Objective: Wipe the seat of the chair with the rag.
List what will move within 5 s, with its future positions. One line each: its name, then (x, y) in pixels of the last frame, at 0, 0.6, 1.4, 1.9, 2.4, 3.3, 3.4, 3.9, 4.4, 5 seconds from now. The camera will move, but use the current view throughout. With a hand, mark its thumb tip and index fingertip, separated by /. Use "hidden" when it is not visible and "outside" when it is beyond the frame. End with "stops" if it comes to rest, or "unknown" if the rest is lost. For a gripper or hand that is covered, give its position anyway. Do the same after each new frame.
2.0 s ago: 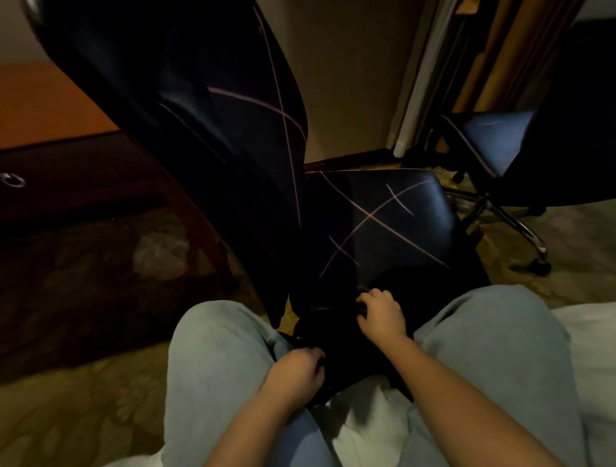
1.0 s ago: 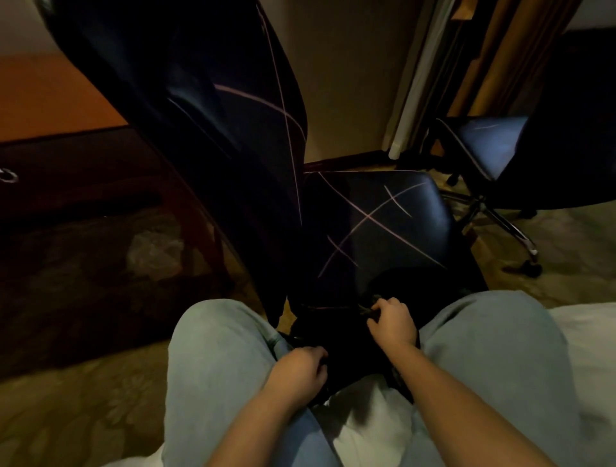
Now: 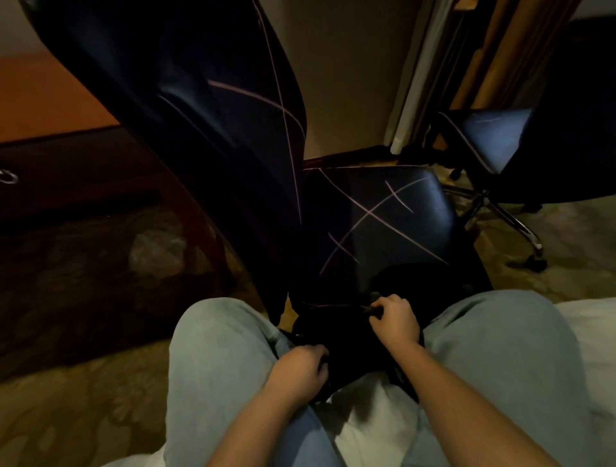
dark rag: (375, 306) (358, 307) (383, 288) (374, 281) (388, 291) (367, 277) (384, 280) (397, 278) (387, 280) (400, 288)
right hand: (372, 314)/(373, 304) (360, 313)/(355, 305) (377, 296)/(388, 282) (378, 288)/(375, 276) (356, 291)/(353, 271) (371, 283)/(367, 263) (360, 283)/(351, 265) (407, 285)/(403, 267) (367, 291)/(356, 268) (405, 303)/(406, 279)

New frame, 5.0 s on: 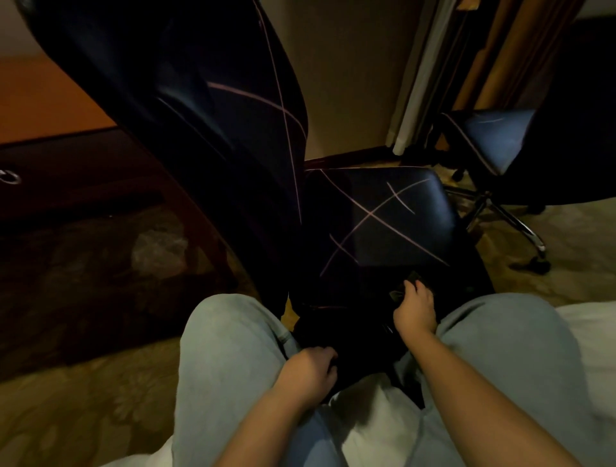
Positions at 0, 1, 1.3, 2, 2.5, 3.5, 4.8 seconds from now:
dark rag: (401, 290) (371, 300) (341, 314) (356, 312) (371, 310) (378, 309) (352, 312)
left hand: (336, 364)/(333, 352) (332, 361)/(331, 349) (323, 364)/(322, 354) (330, 363)/(329, 351) stops
right hand: (406, 305)/(408, 281) (369, 312)/(373, 293) (339, 323)/(335, 301) (355, 315)/(355, 306) (371, 318)/(370, 308) (378, 319)/(378, 310) (353, 314)/(349, 303)

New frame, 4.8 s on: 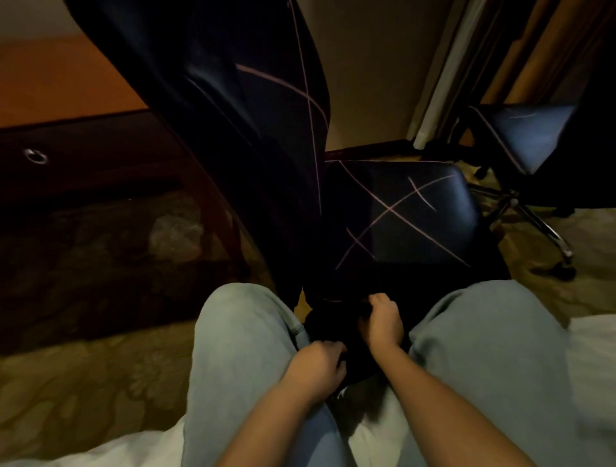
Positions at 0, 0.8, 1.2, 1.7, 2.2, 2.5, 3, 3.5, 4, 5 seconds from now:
dark rag: (366, 308) (376, 302) (364, 303) (373, 299) (368, 301) (380, 297) (318, 300) (343, 302) (325, 295) (350, 275)
left hand: (343, 357)/(339, 347) (344, 356)/(343, 342) (339, 356)/(338, 343) (345, 355)/(344, 341) (342, 352)/(341, 343) (337, 342)/(337, 329) (321, 324)/(318, 305) (327, 323)/(323, 303) (328, 326)/(325, 306) (332, 327)/(328, 312)
right hand: (367, 310)/(364, 299) (380, 306)/(375, 293) (368, 307)/(360, 294) (374, 304)/(372, 290) (369, 308)/(365, 284) (380, 310)/(379, 293) (318, 303)/(312, 285) (342, 310)/(341, 292) (324, 297)/(320, 277) (350, 278)/(348, 262)

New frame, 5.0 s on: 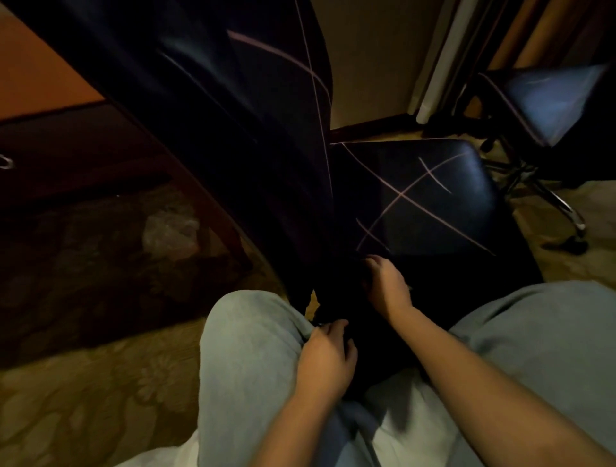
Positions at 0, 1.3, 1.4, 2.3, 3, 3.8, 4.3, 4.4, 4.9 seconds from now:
dark rag: (366, 272) (403, 268) (395, 267) (406, 266) (399, 266) (383, 279) (376, 277) (371, 275) (346, 282)
left hand: (354, 336)/(346, 316) (360, 339)/(353, 320) (359, 339)/(352, 320) (360, 343)/(352, 322) (357, 341)/(349, 325) (358, 310)/(351, 289) (380, 306)/(362, 286) (373, 291)/(361, 278) (349, 290)/(333, 284)
right hand: (365, 275)/(361, 257) (405, 282)/(409, 268) (393, 285)/(394, 269) (400, 279)/(409, 261) (401, 283)/(404, 258) (403, 260)/(408, 250) (420, 254)/(422, 244) stops

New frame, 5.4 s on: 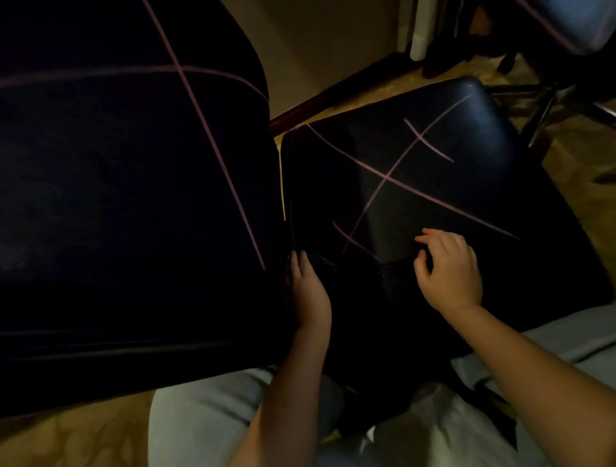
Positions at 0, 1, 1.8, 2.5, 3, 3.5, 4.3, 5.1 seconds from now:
dark rag: (322, 272) (321, 265) (323, 264) (324, 274) (325, 255) (321, 242) (328, 265) (325, 266)
left hand: (307, 276)/(300, 253) (306, 283)/(299, 248) (307, 273)/(303, 246) (309, 291)/(306, 257) (319, 278)/(313, 249) (308, 256)/(300, 228) (315, 286)/(316, 257) (304, 282)/(310, 259)

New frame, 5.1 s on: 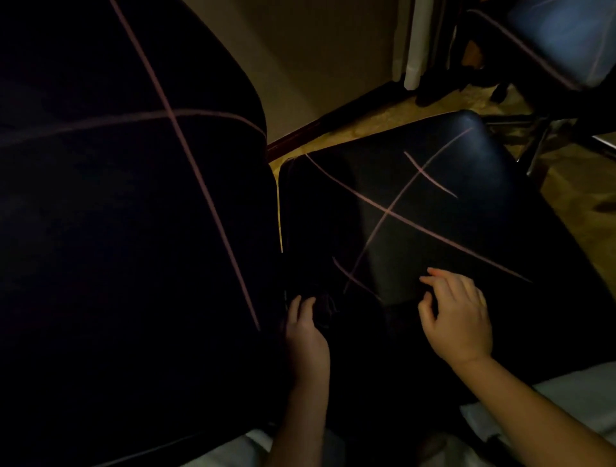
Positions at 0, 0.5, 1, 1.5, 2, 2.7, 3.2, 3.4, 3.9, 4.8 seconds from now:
dark rag: (324, 306) (313, 259) (319, 286) (330, 359) (326, 381) (347, 398) (352, 393) (355, 390) (356, 384) (412, 386)
black swivel chair with pink crossed lines: (352, 220) (352, 220) (352, 220) (352, 220) (352, 220) (352, 220) (352, 220) (353, 220) (364, 213) (379, 205)
left hand: (302, 323)/(308, 297) (297, 273)/(297, 249) (304, 305)/(309, 282) (315, 387)/(316, 345) (316, 399)/(314, 377) (334, 407)/(332, 374) (335, 407)/(337, 374) (339, 406)/(341, 373) (345, 405)/(344, 376) (406, 404)/(395, 377)
right hand: (428, 296)/(423, 282) (428, 295)/(423, 283) (428, 297)/(425, 283) (417, 320)/(424, 287) (418, 356)/(433, 308) (464, 389)/(484, 315) (449, 401)/(478, 323) (434, 405)/(468, 328) (391, 423)/(391, 348) (464, 404)/(466, 365)

